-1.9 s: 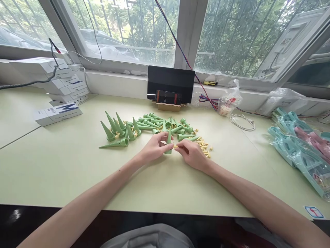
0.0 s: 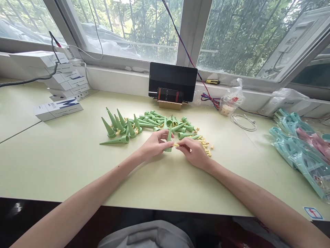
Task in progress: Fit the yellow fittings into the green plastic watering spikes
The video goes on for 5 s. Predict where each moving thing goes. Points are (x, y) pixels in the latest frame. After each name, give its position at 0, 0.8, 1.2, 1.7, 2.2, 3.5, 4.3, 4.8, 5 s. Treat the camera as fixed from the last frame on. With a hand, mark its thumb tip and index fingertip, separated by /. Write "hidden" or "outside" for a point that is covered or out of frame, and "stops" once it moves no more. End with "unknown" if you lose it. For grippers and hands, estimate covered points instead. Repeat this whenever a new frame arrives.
right hand: (178, 147)/(178, 148) (178, 147)/(177, 146) (177, 147)/(177, 147) (178, 146)/(178, 150) (180, 145)/(181, 153) (177, 151)/(178, 148) (177, 150)/(180, 152) (177, 149)/(180, 151) (178, 147)/(183, 155)

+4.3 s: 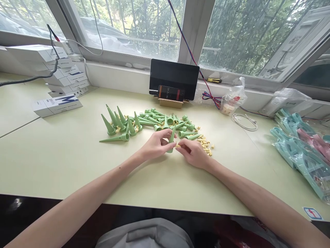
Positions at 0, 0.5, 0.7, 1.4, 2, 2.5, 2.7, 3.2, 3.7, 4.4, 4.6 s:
left hand: (178, 144)/(177, 140) (178, 144)/(177, 140) (178, 144)/(177, 141) (178, 145)/(177, 141) (180, 147)/(176, 145) stops

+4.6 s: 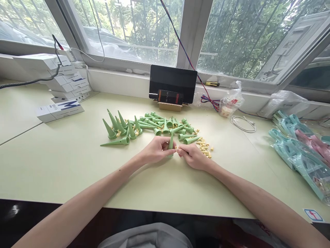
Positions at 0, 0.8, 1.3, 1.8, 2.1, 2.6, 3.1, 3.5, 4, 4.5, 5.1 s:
green plastic watering spike: (171, 143) (165, 137) (165, 136) (150, 129) (143, 126) hidden hidden hidden (140, 129) stops
yellow valve fitting: (177, 150) (171, 141) (170, 141) (157, 135) (150, 133) (146, 131) stops
left hand: (177, 151)/(175, 151) (172, 143)/(170, 143) (167, 143)/(168, 141) (155, 129)/(155, 130) (146, 124)/(149, 123) (139, 123)/(143, 120) (137, 122)/(143, 119) (137, 121)/(142, 117) (160, 131)/(162, 130) (166, 140)/(162, 147) (165, 141)/(170, 143)
right hand: (179, 150)/(183, 158) (178, 148)/(186, 156) (177, 151)/(187, 157) (177, 151)/(188, 157) (177, 151)/(188, 157) (176, 151)/(188, 157) (176, 151)/(187, 157) (176, 151)/(188, 157) (176, 151)/(187, 158) (195, 133)/(192, 138) (185, 143)/(185, 139)

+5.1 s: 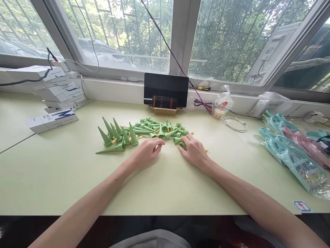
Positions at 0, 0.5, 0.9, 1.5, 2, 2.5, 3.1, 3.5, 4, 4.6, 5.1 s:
green plastic watering spike: (183, 145) (182, 144) (174, 143) (170, 139) (172, 142) (172, 143) (170, 143) (169, 142) (167, 147) (164, 146) (162, 147)
left hand: (161, 145)/(165, 147) (164, 146)/(166, 148) (174, 152)/(174, 149) (171, 147)/(174, 144) (173, 150)/(177, 148) (171, 149)/(178, 149) (172, 151)/(176, 149) (172, 149)/(171, 149) (170, 150)/(168, 147) (168, 148)/(166, 147) (166, 145)/(164, 145)
right hand: (180, 146)/(181, 142) (180, 146)/(179, 143) (173, 156)/(169, 148) (172, 151)/(174, 141) (170, 155)/(171, 142) (169, 155)/(172, 144) (169, 155)/(171, 145) (170, 154)/(171, 144) (186, 139)/(184, 136) (185, 140)/(184, 140) (185, 140)/(184, 140)

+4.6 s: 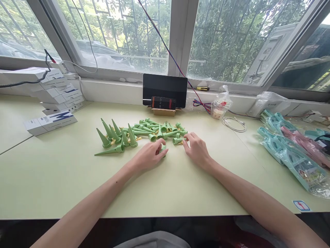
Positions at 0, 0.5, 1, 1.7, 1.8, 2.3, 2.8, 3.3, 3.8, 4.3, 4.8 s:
left hand: (167, 149)/(166, 148) (165, 146)/(164, 146) (164, 143)/(162, 146) (169, 155)/(165, 159) (169, 155)/(164, 160) (168, 155)/(163, 160) (167, 152)/(161, 157) (166, 149)/(161, 155) (165, 148)/(162, 154) (166, 148)/(162, 154) (166, 149)/(167, 152)
right hand: (185, 141)/(183, 140) (184, 141)/(183, 141) (184, 142)/(183, 142) (176, 150)/(175, 151) (182, 143)/(180, 143) (195, 142)/(195, 145) (194, 145)/(195, 147) (187, 139)/(187, 142) (173, 154)/(172, 157) (174, 151)/(174, 153) (172, 153)/(173, 150)

